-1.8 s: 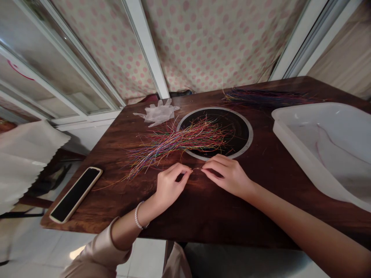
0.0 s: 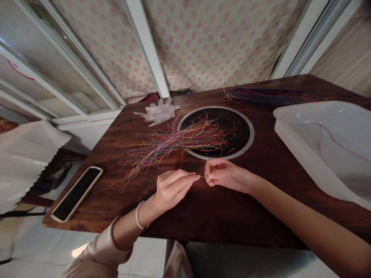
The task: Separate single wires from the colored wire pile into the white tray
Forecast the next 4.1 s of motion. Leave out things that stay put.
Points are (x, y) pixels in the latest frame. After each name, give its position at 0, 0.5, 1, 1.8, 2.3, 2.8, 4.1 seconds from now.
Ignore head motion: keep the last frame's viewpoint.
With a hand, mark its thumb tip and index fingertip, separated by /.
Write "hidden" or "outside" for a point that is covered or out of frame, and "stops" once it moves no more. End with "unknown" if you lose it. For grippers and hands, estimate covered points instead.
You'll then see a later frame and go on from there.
thin orange-red wire: (202, 177) (198, 170) (198, 169) (199, 170) (199, 167) (198, 171) (199, 169)
left hand: (193, 179)/(200, 178) (191, 173)/(197, 172) (191, 172)/(195, 173) (191, 173)/(194, 175) (191, 171)/(193, 171) (195, 174)/(199, 174) (192, 172)/(196, 173)
right hand: (209, 177)/(210, 175) (202, 173)/(202, 172) (204, 169)/(203, 170) (207, 171)/(205, 173) (205, 171)/(204, 165) (201, 171)/(200, 174) (206, 166)/(204, 168)

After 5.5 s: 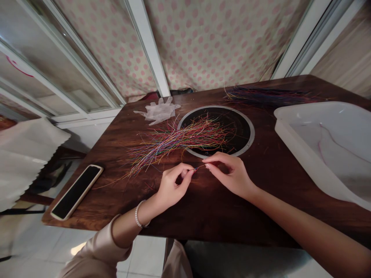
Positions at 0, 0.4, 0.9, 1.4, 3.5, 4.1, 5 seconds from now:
thin orange-red wire: (199, 167) (199, 167) (199, 168) (200, 169) outside hidden hidden
left hand: (192, 171)/(194, 175) (192, 172)/(194, 175) (192, 172)/(194, 175) (191, 172)/(193, 176) outside (181, 150)/(184, 149) (153, 150)/(146, 143)
right hand: (207, 164)/(202, 164) (208, 166)/(205, 168) (207, 168)/(207, 173) (208, 168)/(208, 173) (201, 159)/(198, 154) (222, 147)/(216, 140) (222, 149)/(220, 146)

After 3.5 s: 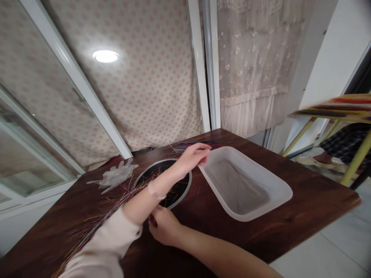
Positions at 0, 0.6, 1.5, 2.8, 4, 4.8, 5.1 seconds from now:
thin orange wire: hidden hidden hidden hidden (155, 192) (175, 184) (164, 189)
left hand: (209, 152)/(213, 152) (124, 219)/(129, 216) (95, 229)/(89, 223) (112, 226)/(105, 206) (119, 222)/(124, 214) (121, 247)/(121, 244) (106, 228)/(107, 229)
right hand: (145, 223)/(143, 218) (166, 202)/(161, 197) (163, 205)/(163, 203) (165, 203)/(166, 195) (173, 182)/(177, 178) (201, 162)/(202, 163) (208, 161)/(209, 162)

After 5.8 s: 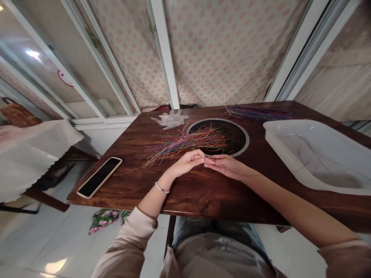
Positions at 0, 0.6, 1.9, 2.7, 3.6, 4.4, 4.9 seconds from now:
thin orange wire: (205, 159) (207, 157) (212, 146) (214, 137) (206, 155) (208, 156) (209, 158)
left hand: (207, 161)/(204, 162) (205, 172)/(206, 174) (201, 153)/(197, 154) (188, 144)/(184, 145) (204, 156)/(200, 156) (205, 158)/(207, 155) (207, 159)/(209, 160)
right hand: (208, 163)/(205, 159) (213, 153)/(213, 152) (232, 136)/(234, 134) (239, 130)/(244, 130) (210, 159)/(210, 158) (209, 159)/(209, 161) (211, 158)/(209, 162)

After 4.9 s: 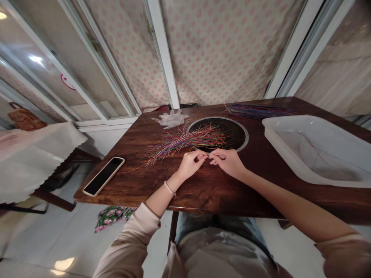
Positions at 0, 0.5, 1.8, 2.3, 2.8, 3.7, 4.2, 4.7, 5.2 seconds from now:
thin orange wire: (208, 155) (208, 155) (210, 147) (213, 143) (211, 145) (206, 154) stops
left hand: (207, 157)/(208, 158) (204, 155)/(207, 159) (206, 152)/(202, 157) (203, 153)/(199, 156) (201, 147)/(202, 154) (207, 158)/(208, 161) (207, 157)/(213, 161) (208, 158)/(211, 162) (208, 159)/(212, 163)
right hand: (210, 155)/(209, 159) (210, 154)/(208, 158) (224, 138)/(238, 122) (234, 130)/(233, 127) (228, 135)/(227, 135) (209, 154)/(206, 154) stops

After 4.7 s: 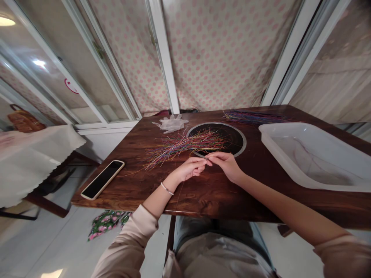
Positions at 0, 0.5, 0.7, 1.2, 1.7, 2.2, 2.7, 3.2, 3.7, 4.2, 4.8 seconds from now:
left hand: (208, 162)/(211, 166) (208, 163)/(211, 167) (208, 163)/(210, 167) (208, 164)/(210, 168) (207, 163)/(211, 166) (206, 163)/(209, 167) (207, 161)/(210, 165) (205, 160)/(210, 164) (202, 164)/(206, 164) (204, 164)/(204, 163) (205, 163)/(203, 161)

